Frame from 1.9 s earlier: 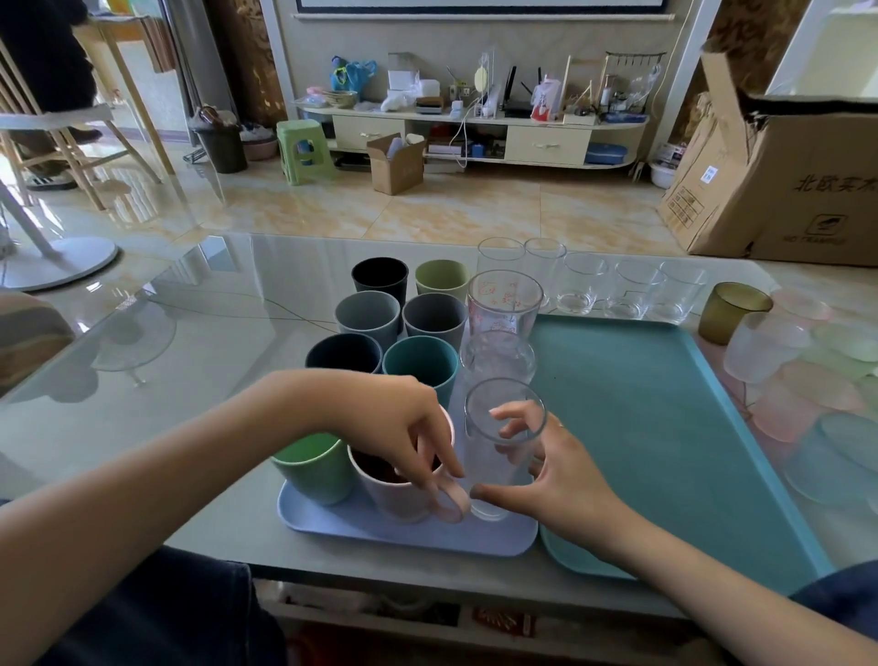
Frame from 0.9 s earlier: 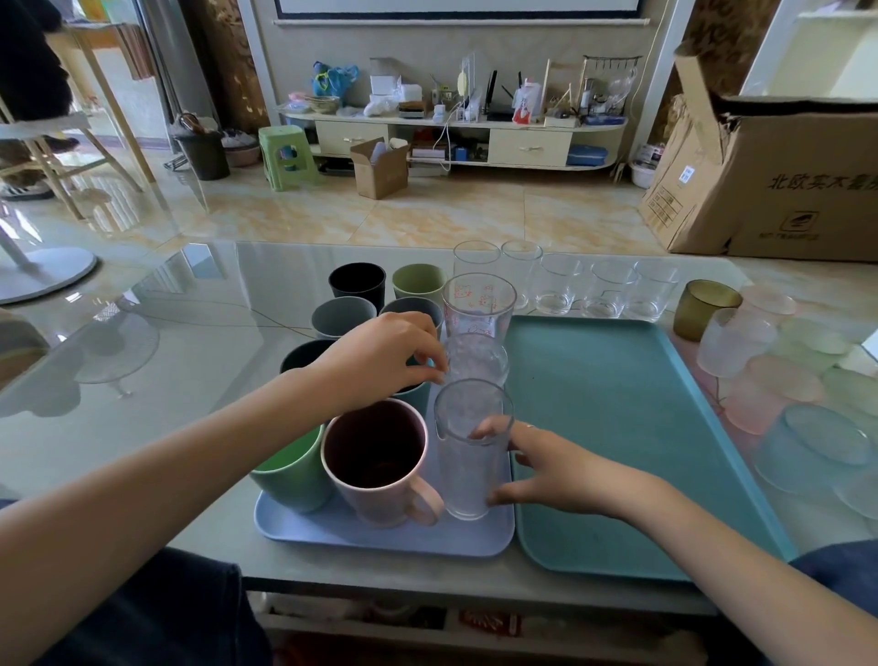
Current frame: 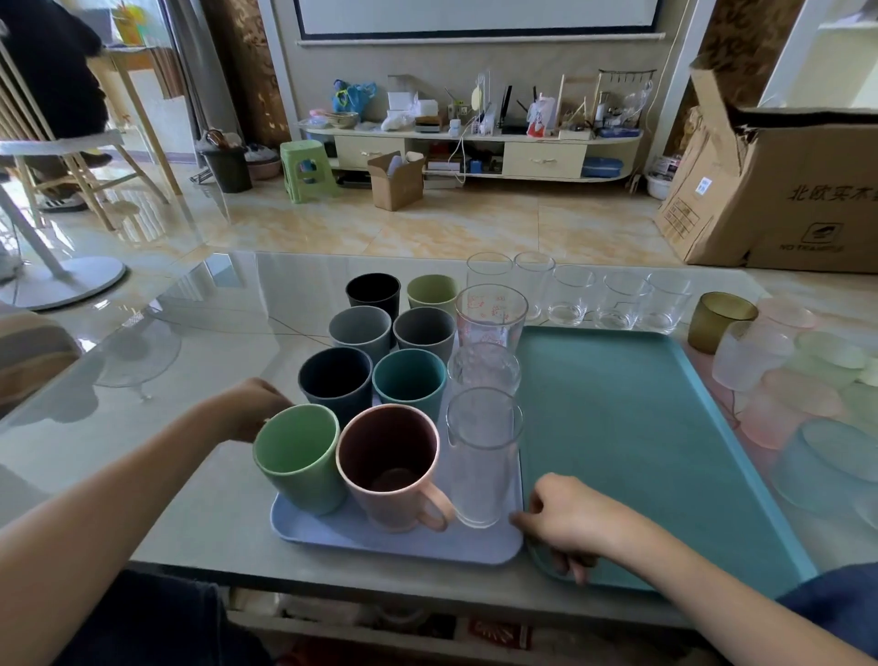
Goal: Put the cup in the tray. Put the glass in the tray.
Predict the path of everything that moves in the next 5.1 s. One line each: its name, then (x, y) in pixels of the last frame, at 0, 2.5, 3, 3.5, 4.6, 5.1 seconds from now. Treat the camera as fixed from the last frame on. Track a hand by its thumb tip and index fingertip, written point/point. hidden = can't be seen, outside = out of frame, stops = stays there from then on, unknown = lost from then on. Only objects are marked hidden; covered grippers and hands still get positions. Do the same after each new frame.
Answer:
lavender tray: (405, 446) (373, 438) (364, 414) (355, 390) stops
teal tray: (638, 442) (638, 442) (638, 442) (638, 442) (606, 442) (574, 442)
right hand: (515, 512)/(543, 542) (459, 379)/(469, 381) unknown

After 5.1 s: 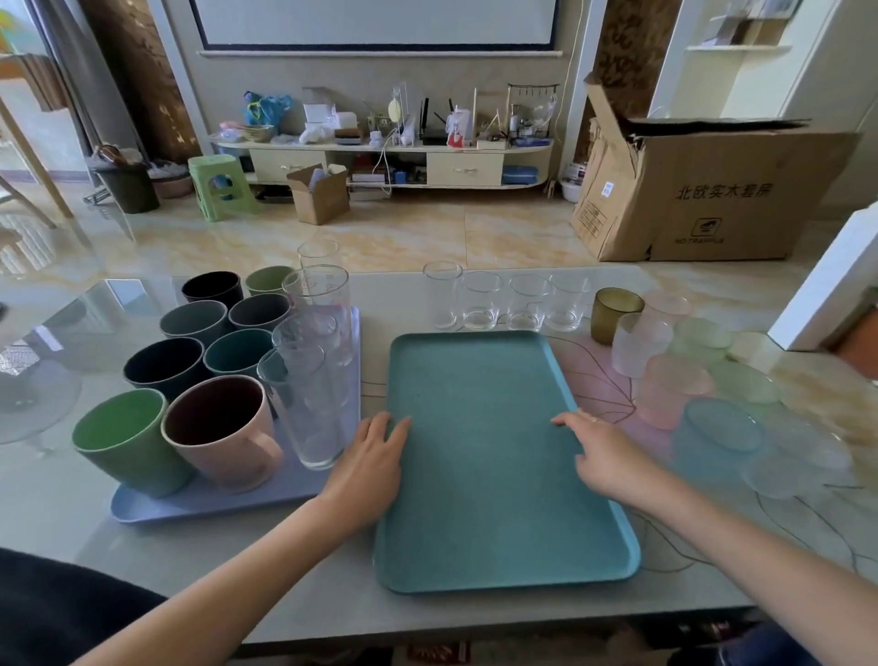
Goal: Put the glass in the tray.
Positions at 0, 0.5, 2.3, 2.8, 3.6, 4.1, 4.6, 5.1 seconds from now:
slim clear glass: (442, 294) (442, 294) (442, 294) (442, 294) (416, 332) stops
left hand: (381, 453)/(401, 411) (386, 410)/(392, 373) unknown
right hand: (583, 448)/(550, 412) (430, 287)/(455, 244) (270, 394)/(264, 331) (276, 403)/(265, 328) (419, 336)/(418, 322) (423, 328)/(423, 322) (545, 360)/(543, 320) (628, 354)/(628, 341)

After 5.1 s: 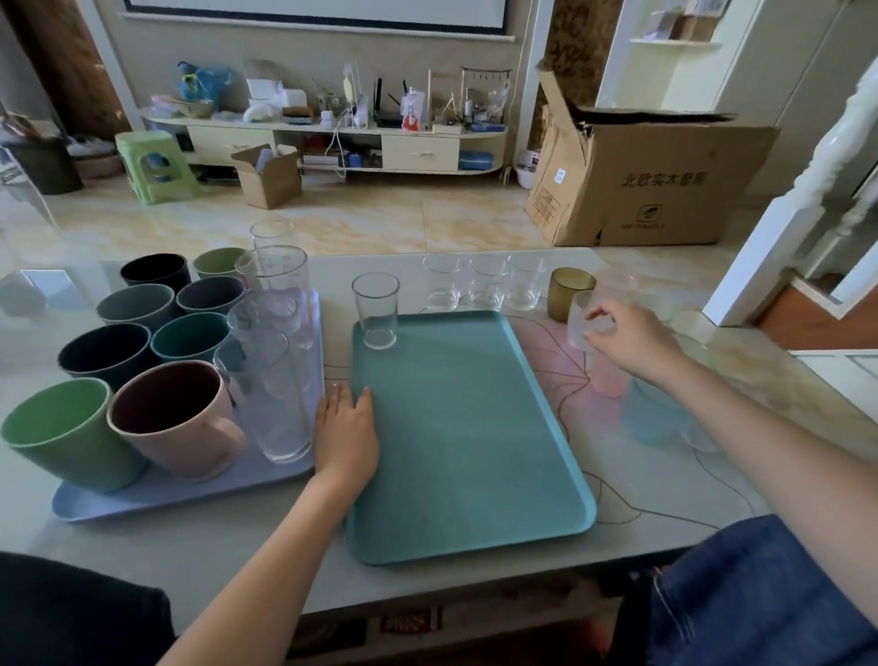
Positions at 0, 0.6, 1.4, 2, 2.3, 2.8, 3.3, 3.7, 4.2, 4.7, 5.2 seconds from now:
short clear glass: (442, 283) (441, 279) (425, 341) (377, 362) (375, 355) stops
short clear glass: (487, 282) (487, 282) (487, 282) (487, 282) (487, 282) (487, 282) (484, 275) (462, 344) (390, 392) (388, 391) (390, 383)
left hand: (353, 415)/(361, 374) (349, 385)/(357, 369) (355, 412)/(349, 368) (352, 418)/(344, 377) (354, 422)/(349, 381) (355, 406)/(355, 397) (355, 406)/(352, 397) (352, 430)/(343, 376) (348, 426)/(340, 376) (358, 411)/(348, 372) (359, 402)/(350, 363)
right hand: (583, 327)/(582, 315) (423, 281)/(440, 246) (408, 352)/(418, 290) (363, 375)/(368, 317) (359, 355)/(381, 308) (459, 285)/(487, 238) (463, 285)/(483, 244) (442, 366)/(446, 302) (376, 414)/(379, 332) (371, 415)/(375, 328) (370, 403)/(384, 321)

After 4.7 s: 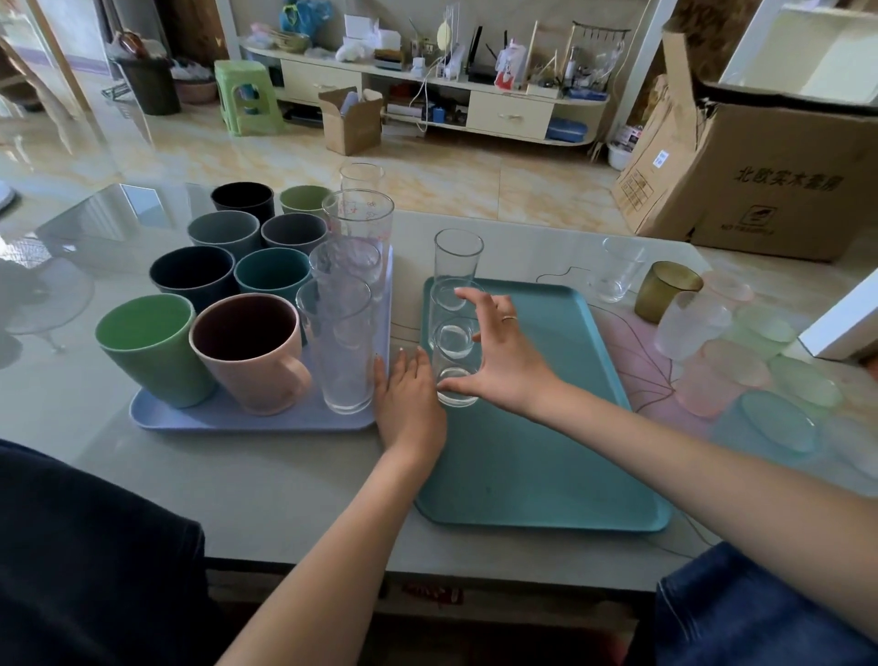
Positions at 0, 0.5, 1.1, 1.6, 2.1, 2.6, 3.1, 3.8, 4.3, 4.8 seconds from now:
short clear glass: (454, 320) (454, 320) (458, 309) (456, 306) (461, 292) stops
short clear glass: (460, 364) (462, 355) (461, 353) (461, 353) (459, 352) (460, 329) stops
short clear glass: (617, 271) (617, 271) (617, 271) (617, 271) (617, 271) (617, 271) (615, 264) (580, 311) (477, 383) (457, 375)
left hand: (421, 377)/(416, 335) (423, 368)/(419, 326) (415, 374)/(421, 330) (415, 372)/(421, 331) (417, 372)/(420, 330) (415, 370)/(423, 333) (414, 360)/(429, 323) (413, 372)/(427, 333) (411, 383)/(424, 339) (410, 385)/(426, 370)
right hand: (438, 385)/(456, 294) (438, 372)/(465, 288) (480, 314)/(472, 304) (470, 305)/(468, 297) (463, 371)/(463, 307) (467, 346)/(475, 283) (598, 271)/(611, 247) (594, 313)/(589, 309) (513, 390)/(500, 393) (470, 385)/(462, 383)

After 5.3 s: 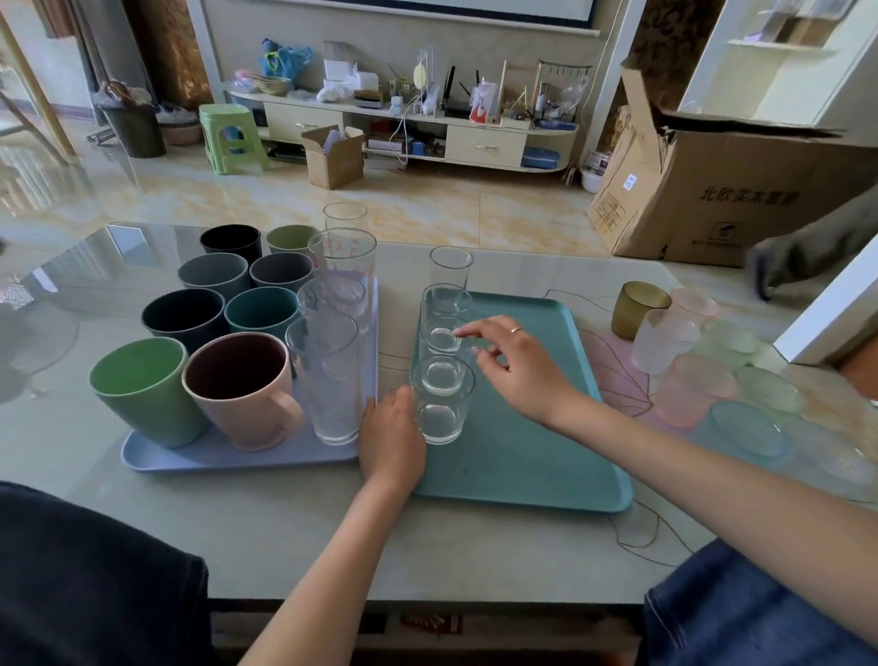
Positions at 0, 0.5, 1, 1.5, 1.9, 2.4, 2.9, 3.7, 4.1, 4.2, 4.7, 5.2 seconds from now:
olive green cup: (639, 310) (639, 310) (639, 310) (639, 310) (645, 306) (556, 268) (498, 280) (496, 292) (494, 283) stops
frosted white cup: (663, 342) (663, 342) (663, 342) (663, 342) (663, 342) (662, 341) (657, 339) (579, 308) (503, 323) (496, 327) stops
left hand: (394, 416)/(410, 401) (393, 415)/(408, 405) (393, 382)/(400, 358) (581, 294)/(591, 273) (620, 293)/(637, 289) (551, 273)/(552, 271) (497, 278)/(488, 282) (505, 293)/(495, 286) (453, 281)/(467, 272) (448, 288)/(462, 287) (467, 306)/(465, 303) (469, 303)/(464, 302)
right hand: (473, 353)/(454, 343) (474, 359)/(449, 348) (504, 364)/(475, 343) (686, 287)/(661, 278) (708, 318)/(681, 303) (676, 313)/(652, 309) (649, 341)/(637, 335) (608, 312)/(578, 321) (536, 327)/(508, 343) (531, 331)/(503, 347) (529, 330)/(500, 346) (523, 333)/(503, 350)

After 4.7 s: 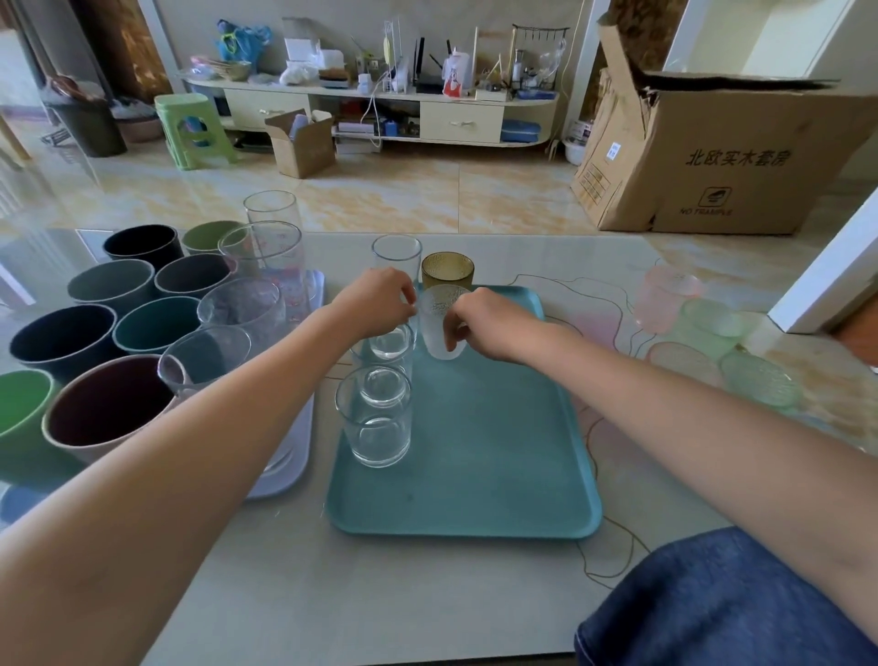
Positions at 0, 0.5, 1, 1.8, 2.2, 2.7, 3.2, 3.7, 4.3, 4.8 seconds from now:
frosted pink cup: (679, 364) (679, 364) (679, 364) (594, 354) (468, 356) (457, 376) (452, 359) stops
frosted light green cup: (708, 328) (708, 328) (696, 333) (679, 339) (574, 329) (528, 431) (464, 430) (447, 433) (448, 428) (451, 422)
left hand: (413, 303)/(413, 299) (414, 299)/(412, 297) (571, 276)/(572, 275) (567, 311)/(568, 318) (444, 310)/(455, 312) (425, 333)/(443, 336) (416, 317)/(424, 318) (400, 430)/(385, 425) (389, 439)/(387, 429) (429, 347)/(436, 346)
right hand: (484, 326)/(452, 346) (478, 330)/(455, 352) (691, 274)/(653, 281) (719, 325)/(687, 322) (617, 310)/(597, 314) (555, 397)/(542, 401) (510, 432)/(483, 429) (466, 439)/(460, 432) (461, 442)/(454, 429) (510, 380)/(505, 377)

